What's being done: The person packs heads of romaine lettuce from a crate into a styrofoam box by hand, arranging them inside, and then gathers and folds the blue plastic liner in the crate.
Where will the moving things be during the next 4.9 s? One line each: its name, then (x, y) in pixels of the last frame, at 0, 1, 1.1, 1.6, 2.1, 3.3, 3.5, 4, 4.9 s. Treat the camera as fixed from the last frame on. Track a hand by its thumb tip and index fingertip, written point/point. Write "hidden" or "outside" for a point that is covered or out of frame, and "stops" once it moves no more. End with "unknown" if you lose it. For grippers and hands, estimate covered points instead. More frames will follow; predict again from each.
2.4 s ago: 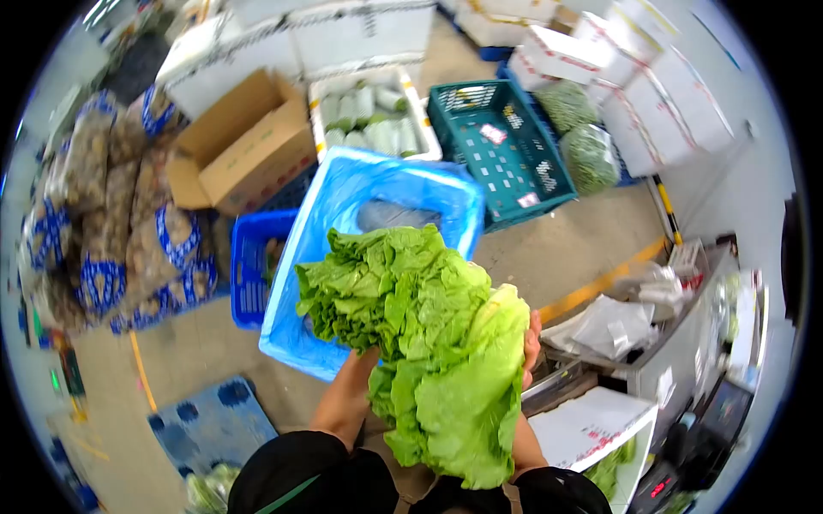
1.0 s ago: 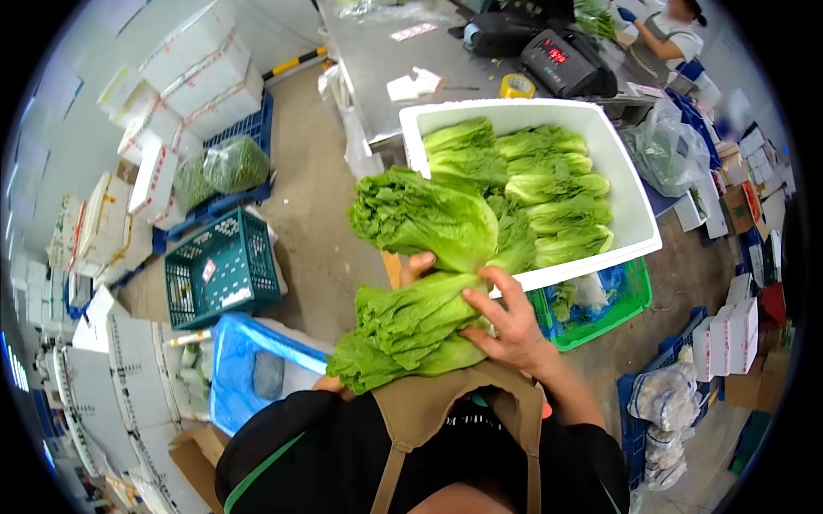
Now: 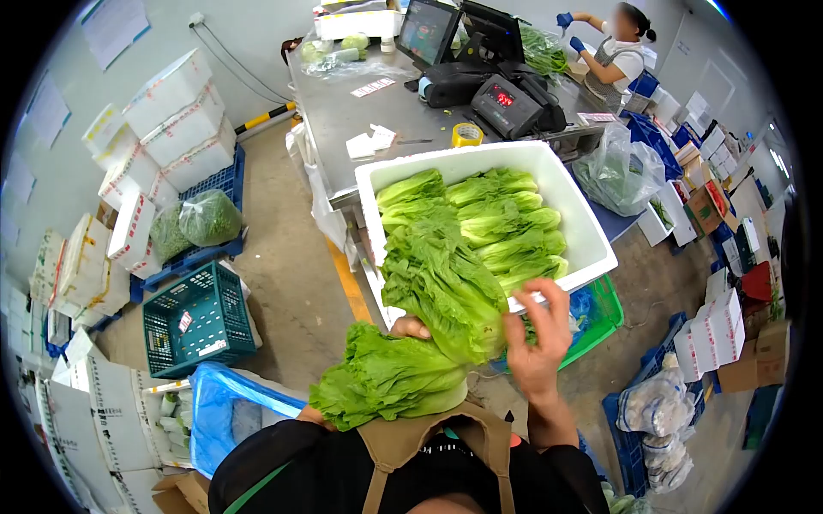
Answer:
romaine lettuce head: hidden hidden (568, 214) hidden hidden hidden (603, 246) (543, 241) (432, 235)
broad lettuce leaf: hidden hidden (554, 274) (625, 267) hidden hidden hidden hidden hidden
right hand: (500, 316)/(515, 295) (595, 265)/(581, 249) (569, 264)/(563, 247) (642, 275)/(635, 271) (603, 238)/(607, 224) (594, 261)/(592, 233) (561, 246)/(559, 231) (593, 215)/(592, 200) (481, 254)/(460, 221)

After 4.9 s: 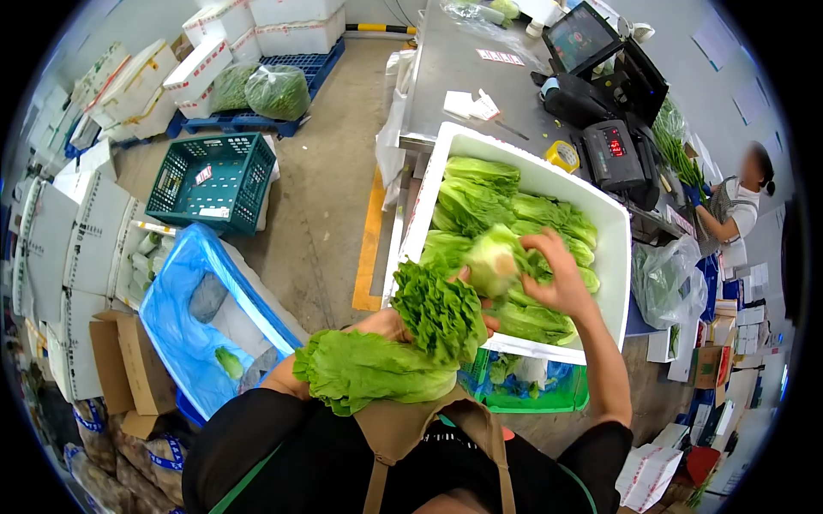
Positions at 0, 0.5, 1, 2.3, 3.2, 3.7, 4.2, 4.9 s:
romaine lettuce head: (495, 261) (463, 242) (465, 221) (484, 215) (468, 216) (467, 204) (474, 225) (469, 226)
romaine lettuce head: (440, 312) (377, 320) (407, 330) (389, 323) (412, 334) (367, 322) (370, 312) (379, 267)
romaine lettuce head: (373, 370) (333, 372) (341, 354) (332, 355) (344, 350) (319, 360) (316, 347) (328, 350)
small lettuce leaf scrap: hidden (519, 250) (601, 386) hidden hidden hidden hidden hidden
left hand: (487, 300)/(511, 308) (416, 276)/(445, 296) (463, 298)/(470, 336) (442, 294)/(453, 332) (465, 317)/(467, 353) (417, 288)/(432, 328) (418, 282)/(431, 318) (386, 244)/(417, 252)
right hand: (518, 288)/(519, 244) (510, 252)/(510, 244) (593, 386)/(600, 390) (524, 179)/(523, 171) (563, 316)/(585, 309) (452, 214)/(492, 183) (465, 243)/(453, 201) (416, 273)/(437, 204)

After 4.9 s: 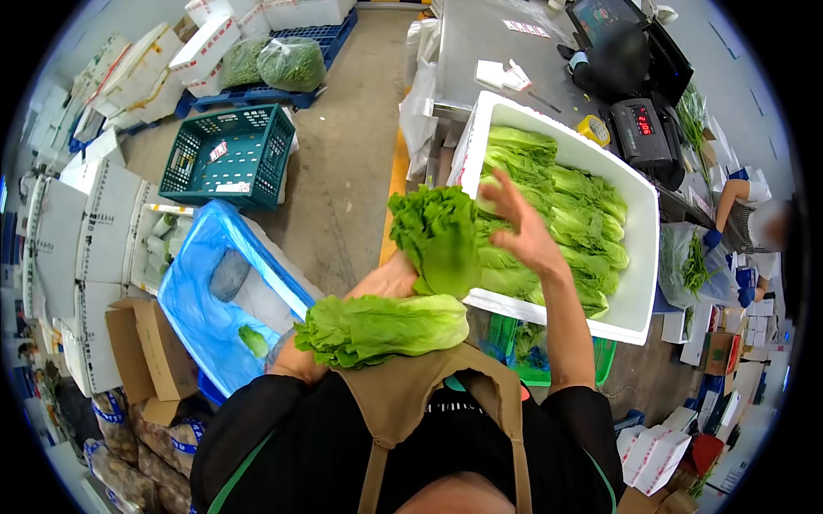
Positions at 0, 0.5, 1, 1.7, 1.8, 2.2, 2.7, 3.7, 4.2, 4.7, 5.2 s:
romaine lettuce head: (437, 239) (536, 227) (507, 228) (510, 236) (510, 236) (510, 236) (513, 228) (518, 213) (521, 219) (528, 220) (528, 220)
romaine lettuce head: (382, 328) (384, 352) (351, 322) (362, 312) (363, 310) (413, 292) (554, 287) (530, 274) (521, 262) (511, 255) (508, 249)
torn green lettuce leaf: hidden (443, 343) (422, 328) (414, 343) (424, 340) (636, 341) hidden hidden hidden hidden hidden
long lettuce leaf: hidden hidden hidden hidden hidden hidden hidden hidden hidden (488, 189) (416, 164)
left hand: (443, 214)/(476, 223) (448, 274)/(455, 285) (379, 246)/(404, 233) (371, 232)/(395, 220) (361, 233)/(388, 214) (435, 210)/(455, 193) (569, 212)/(561, 193) (493, 283)/(510, 269) (481, 256)/(497, 242) (472, 230)/(469, 215) (434, 199)/(435, 191)
right hand: (476, 245)/(492, 174) (548, 224)/(534, 223) (490, 238)/(499, 208) (442, 341)/(421, 334) (456, 335)/(438, 325) (640, 349)/(641, 340) (581, 306)/(554, 258) (527, 246)/(518, 198) (526, 235)/(520, 202) (520, 279)/(522, 242) (510, 275)/(511, 239)

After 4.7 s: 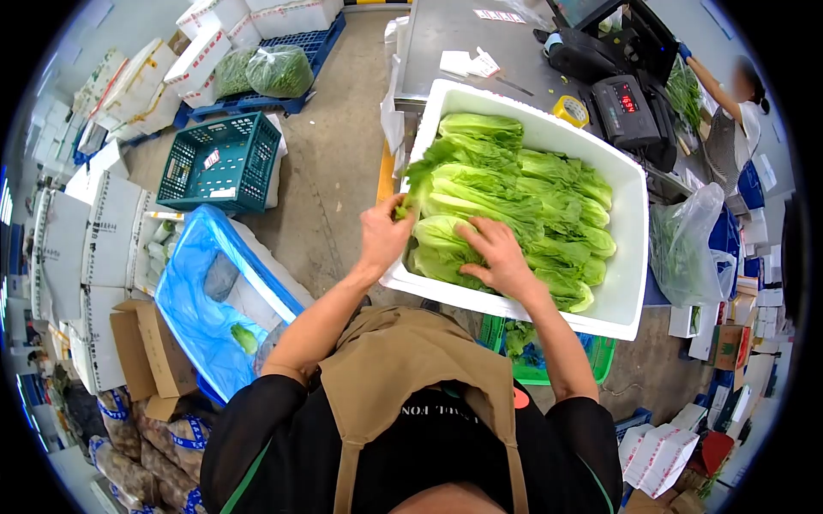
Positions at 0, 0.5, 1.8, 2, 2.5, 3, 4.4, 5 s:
romaine lettuce head: (455, 242) (455, 235) (464, 260) (464, 260) hidden hidden hidden hidden
long lettuce leaf: (424, 173) (347, 156) hidden hidden hidden hidden hidden hidden
blue plastic liner: (225, 299) (225, 299) (225, 299) (225, 299) (229, 317) (218, 322) (205, 287) (238, 296)
white foam crate: (234, 299) (234, 299) (234, 299) (234, 299) (239, 315) (228, 319) (189, 328) (212, 312)
left hand: (408, 216)/(407, 202) (365, 188)/(370, 180) (511, 312)/(513, 288) (372, 256)/(375, 244) (284, 368)/(278, 360) (218, 337)/(220, 334) (208, 321)/(197, 319) (248, 343)/(262, 343)
right hand: (468, 266)/(464, 226) (458, 263)/(457, 224) (576, 287)/(577, 270) (495, 285)/(499, 274) (409, 311)/(413, 304) (242, 330)/(215, 315) (244, 283)/(244, 281) (209, 260)/(189, 258)

